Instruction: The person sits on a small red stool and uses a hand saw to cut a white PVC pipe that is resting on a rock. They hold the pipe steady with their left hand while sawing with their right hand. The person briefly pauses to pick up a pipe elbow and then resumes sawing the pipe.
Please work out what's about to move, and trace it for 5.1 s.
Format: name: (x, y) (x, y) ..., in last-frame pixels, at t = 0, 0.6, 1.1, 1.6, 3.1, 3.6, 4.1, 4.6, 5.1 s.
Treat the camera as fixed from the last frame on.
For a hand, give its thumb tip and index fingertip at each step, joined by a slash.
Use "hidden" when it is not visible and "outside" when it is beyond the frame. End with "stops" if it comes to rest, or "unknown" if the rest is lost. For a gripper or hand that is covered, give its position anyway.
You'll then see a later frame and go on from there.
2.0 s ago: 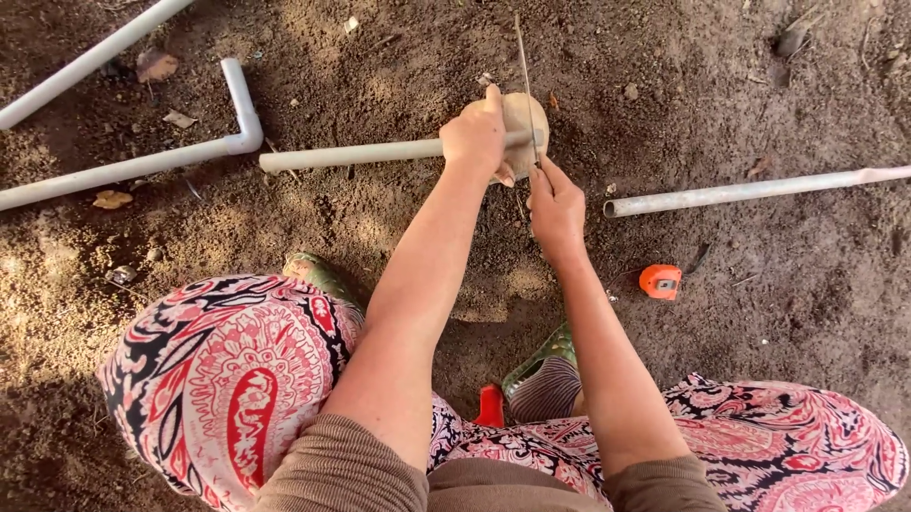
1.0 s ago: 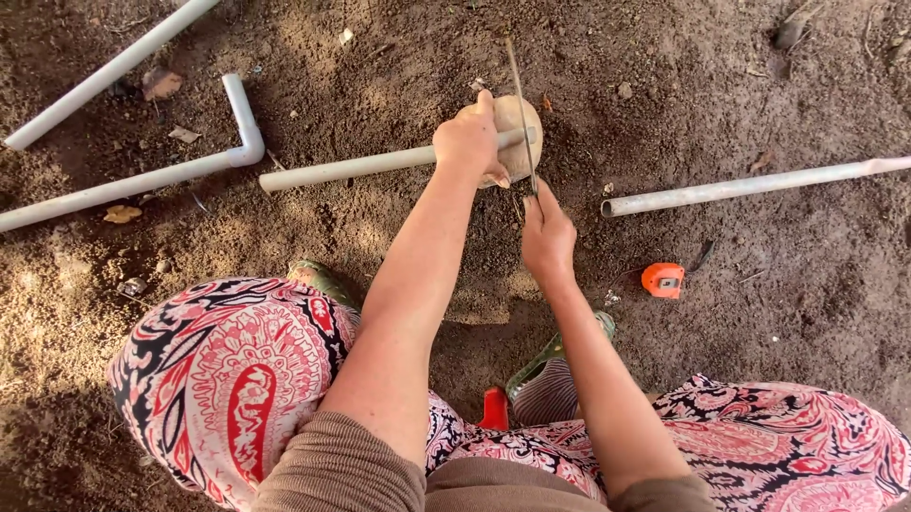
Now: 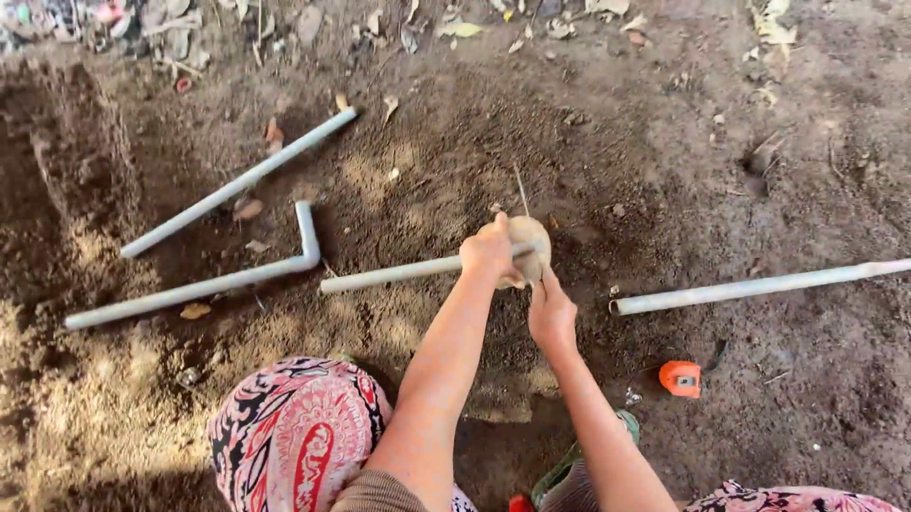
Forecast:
short straight white PVC pipe: (428, 267) (429, 262) (426, 260) (429, 262) (264, 197) (352, 203) (428, 208) (423, 263) (422, 256)
thin hand saw blade: (531, 230) (534, 229) (530, 221) (529, 219) hidden hidden (640, 261) (546, 237) (537, 241)
left hand: (520, 285)/(499, 222) (527, 284)/(502, 217) (524, 277)/(499, 210) (524, 280)/(499, 210) (272, 159)/(269, 154) unknown

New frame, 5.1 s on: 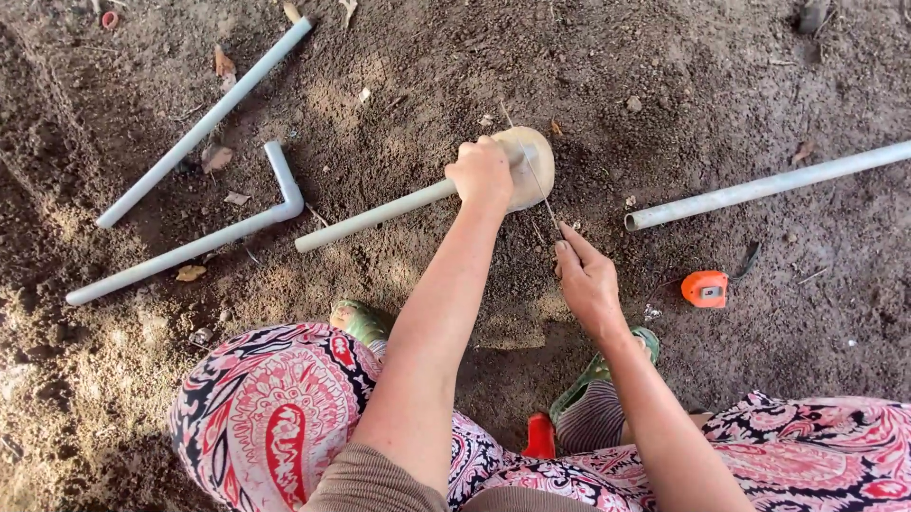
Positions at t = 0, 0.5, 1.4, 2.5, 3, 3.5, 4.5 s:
thin hand saw blade: (534, 174) (511, 127) (511, 125) (510, 117) (512, 120) stops
right hand: (561, 246)/(558, 227) (535, 194)/(540, 178) (539, 191)/(544, 170) (531, 185)/(537, 164) (536, 193)/(542, 168) stops

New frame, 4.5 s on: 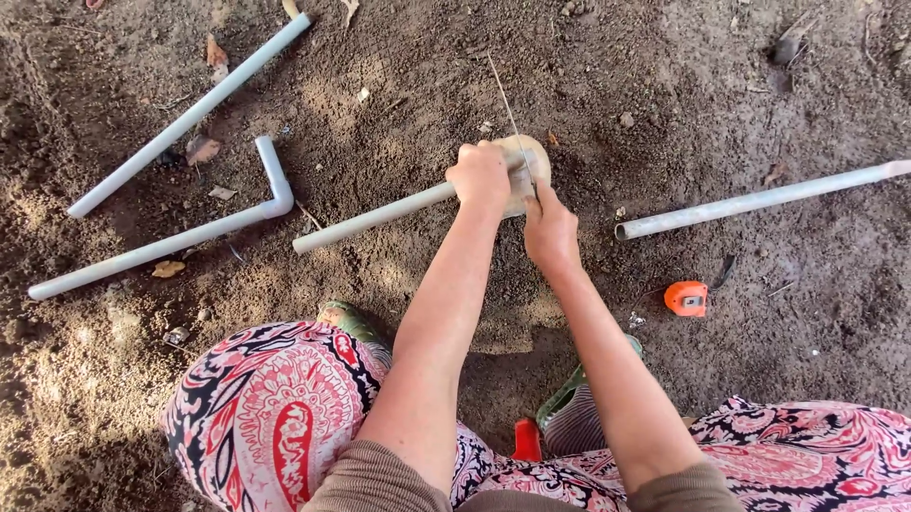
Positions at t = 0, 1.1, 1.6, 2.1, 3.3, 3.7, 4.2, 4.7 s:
thin hand saw blade: (515, 129) (518, 142) (518, 137) (520, 137) (520, 134) (525, 153) (520, 131) (530, 163)
right hand: (533, 199)/(540, 179) (537, 215)/(546, 195) (532, 207)/(542, 186) (536, 210)/(546, 191) (538, 199)/(543, 182) (550, 221)/(546, 205) (539, 189)/(542, 174) (555, 230)/(556, 214)

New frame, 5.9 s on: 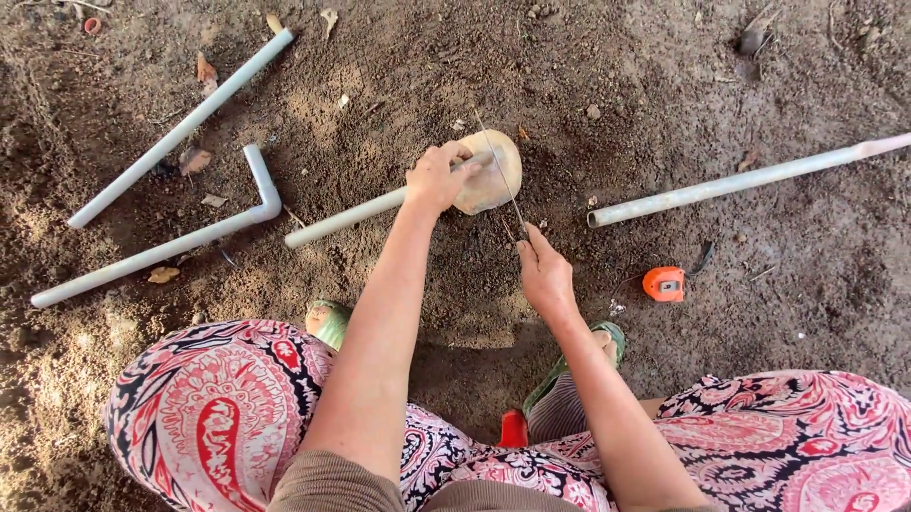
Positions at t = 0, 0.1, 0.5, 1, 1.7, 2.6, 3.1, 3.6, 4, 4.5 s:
thin hand saw blade: (503, 176) (507, 185) (500, 167) (501, 163) (495, 153) (501, 166) stops
right hand: (523, 243)/(525, 226) (528, 243)/(526, 233) (525, 226)/(523, 214) (523, 224)/(521, 212) (520, 212)/(517, 201) (524, 226)/(521, 215) stops

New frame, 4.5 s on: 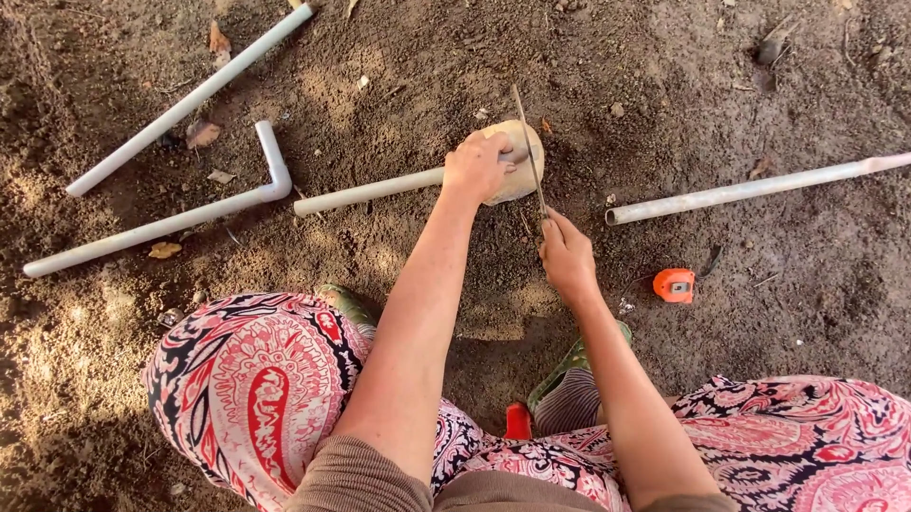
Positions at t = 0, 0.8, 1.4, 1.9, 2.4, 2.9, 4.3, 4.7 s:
thin hand saw blade: (531, 155) (519, 124) (525, 139) (525, 135) (526, 133) (526, 136) (522, 123) (526, 130)
right hand: (551, 220)/(546, 210) (541, 186)/(537, 178) (546, 205)/(542, 195) (545, 202)/(541, 192) (547, 199)/(541, 190) (545, 204)/(542, 194) (547, 186)/(546, 178) (549, 192)/(547, 182)

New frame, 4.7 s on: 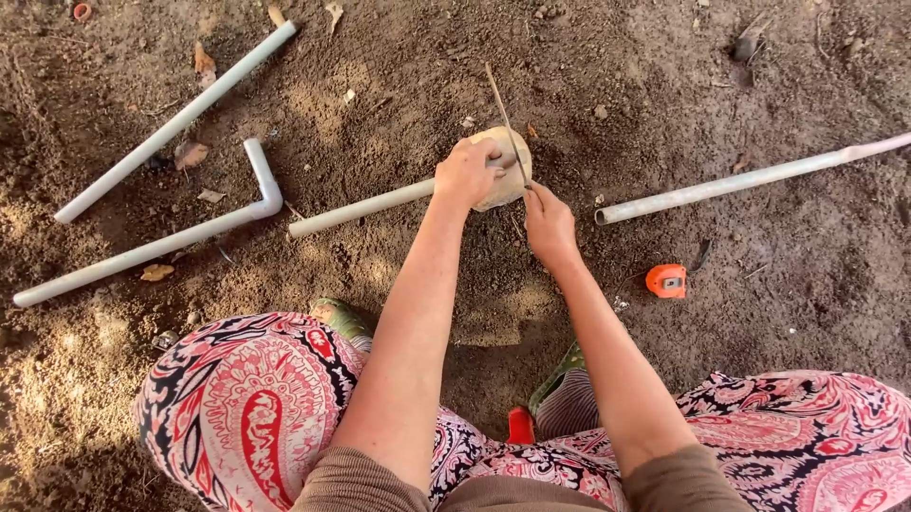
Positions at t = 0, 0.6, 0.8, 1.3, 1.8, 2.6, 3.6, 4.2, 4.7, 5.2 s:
thin hand saw blade: (510, 132) (508, 129) (524, 163) (521, 165) (520, 159) (502, 113) (496, 104) (523, 148) (519, 146) (522, 156)
left hand: (502, 169)/(499, 159) (499, 167)/(498, 158) (505, 169)/(502, 158) (503, 168)/(501, 158) (505, 170)/(500, 159) (497, 166)/(481, 160) (497, 144)/(480, 140) (498, 164)/(474, 159) stops
right hand: (536, 192)/(534, 182) (532, 194)/(532, 183) (541, 228)/(540, 214) (541, 231)/(539, 217) (539, 224)/(537, 210) (521, 175)/(524, 168) (539, 146)/(530, 136) (555, 211)/(547, 197) (550, 207)/(540, 192) (552, 220)/(546, 202)

